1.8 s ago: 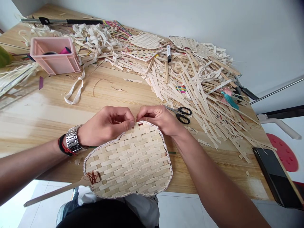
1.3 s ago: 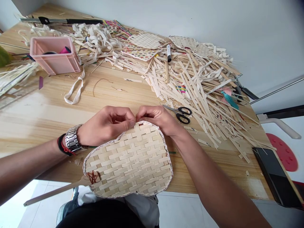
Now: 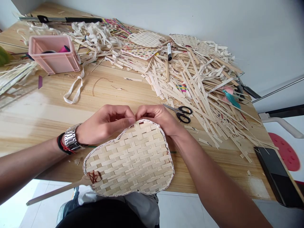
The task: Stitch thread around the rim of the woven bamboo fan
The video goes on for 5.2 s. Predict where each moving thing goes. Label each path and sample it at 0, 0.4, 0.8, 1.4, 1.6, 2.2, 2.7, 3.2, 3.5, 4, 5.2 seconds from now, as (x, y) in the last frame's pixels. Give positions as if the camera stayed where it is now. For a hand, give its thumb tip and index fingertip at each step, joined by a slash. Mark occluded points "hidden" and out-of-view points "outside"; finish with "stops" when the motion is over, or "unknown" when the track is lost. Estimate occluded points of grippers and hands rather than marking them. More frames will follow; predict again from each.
needle with tan thread: (136, 120) (136, 120) (136, 122) (133, 121) (131, 122) (135, 123) (131, 121) (132, 123) (173, 108) (181, 106) (169, 96)
right hand: (137, 122)/(139, 123) (137, 120)/(137, 120) (137, 121)/(139, 122) (140, 117)/(137, 112) (131, 127)/(131, 121) (133, 121)/(137, 120) (131, 122)/(133, 120) (137, 122)/(137, 120) (178, 108)/(179, 102) (181, 103)/(187, 109) (172, 96)/(169, 96)

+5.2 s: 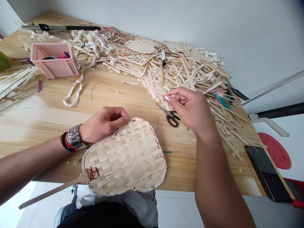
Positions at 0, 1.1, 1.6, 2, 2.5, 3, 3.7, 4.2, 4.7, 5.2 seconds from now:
needle with tan thread: (164, 99) (135, 119) (134, 120) (134, 120) (134, 120) (134, 122) (132, 124) (130, 124) (132, 121) (131, 121)
left hand: (131, 119)/(127, 126) (131, 120)/(127, 126) (129, 120)/(125, 125) (130, 120)/(126, 125) (130, 122)/(126, 126) (130, 122)/(127, 127) (131, 124)/(128, 127) (129, 125)/(127, 127) (129, 123)/(127, 125) (130, 121)/(128, 123)
right hand: (166, 99)/(164, 99) (145, 117)/(149, 119) unknown

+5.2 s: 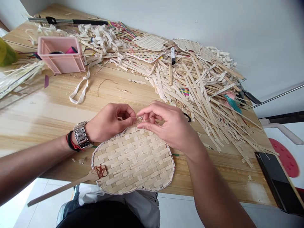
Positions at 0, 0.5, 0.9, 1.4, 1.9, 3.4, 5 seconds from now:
needle with tan thread: (139, 122) (146, 121) (144, 123) (146, 124) (150, 119) (186, 111) hidden
left hand: (138, 122)/(136, 123) (141, 121)/(137, 123) (140, 123)/(138, 124) (146, 127)/(140, 126) (145, 131)/(140, 135) (144, 132)/(142, 134) (142, 128)/(140, 131)
right hand: (137, 127)/(138, 118) (141, 114)/(149, 123) (138, 117)/(138, 122) (140, 117)/(142, 124) (149, 106)/(153, 112) (220, 91)/(228, 98) unknown

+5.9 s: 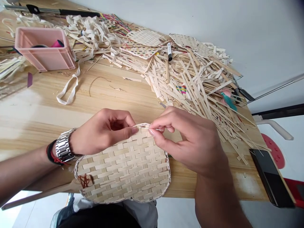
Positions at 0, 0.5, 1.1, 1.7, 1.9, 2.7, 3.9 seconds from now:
woven bamboo fan: (124, 165) (125, 165) (124, 165) (124, 166) (124, 166) (126, 167) (126, 172)
needle with tan thread: (154, 129) (143, 130) (141, 130) (139, 129) (138, 129) (145, 132) (147, 138)
left hand: (140, 130)/(134, 139) (140, 131)/(135, 139) (140, 131)/(134, 139) (138, 131)/(134, 139) (138, 131)/(134, 139) (141, 132)/(138, 139) (142, 139)/(136, 146)
right hand: (155, 128)/(154, 134) (150, 130)/(151, 139) (149, 131)/(150, 141) (145, 130)/(147, 140) (144, 130)/(146, 139) (150, 112)/(144, 120) (142, 127)/(143, 135)

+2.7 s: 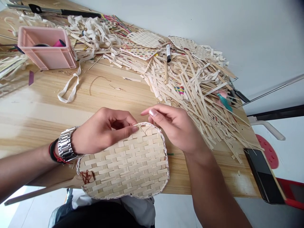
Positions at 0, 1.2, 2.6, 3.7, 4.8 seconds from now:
needle with tan thread: (144, 130) (145, 135) (144, 134) (143, 129) (156, 111)
left hand: (139, 130)/(137, 136) (141, 136)/(135, 143) (140, 137)/(137, 142) (140, 138)/(139, 141) (139, 133)/(135, 138)
right hand: (149, 111)/(143, 118) (140, 125)/(141, 133) (139, 125)/(143, 130) (141, 120)/(144, 128) (178, 91)/(181, 97)

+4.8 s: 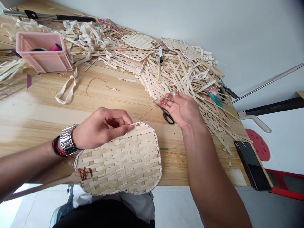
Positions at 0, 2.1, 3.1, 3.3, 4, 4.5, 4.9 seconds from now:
needle with tan thread: (151, 110) (203, 94) (140, 116) (138, 119) (135, 120) (134, 119) (132, 119)
left hand: (134, 128)/(130, 134) (130, 121)/(127, 125) (131, 127)/(129, 131) (132, 127)/(129, 132) (132, 125)/(129, 131) (132, 124)/(130, 130) (132, 123)/(128, 129)
right hand: (170, 90)/(173, 95) (210, 94)/(207, 93) (140, 115)/(141, 115) (138, 118)/(139, 119) (136, 118)/(137, 120) (134, 119)/(134, 120) (141, 108)/(134, 100)

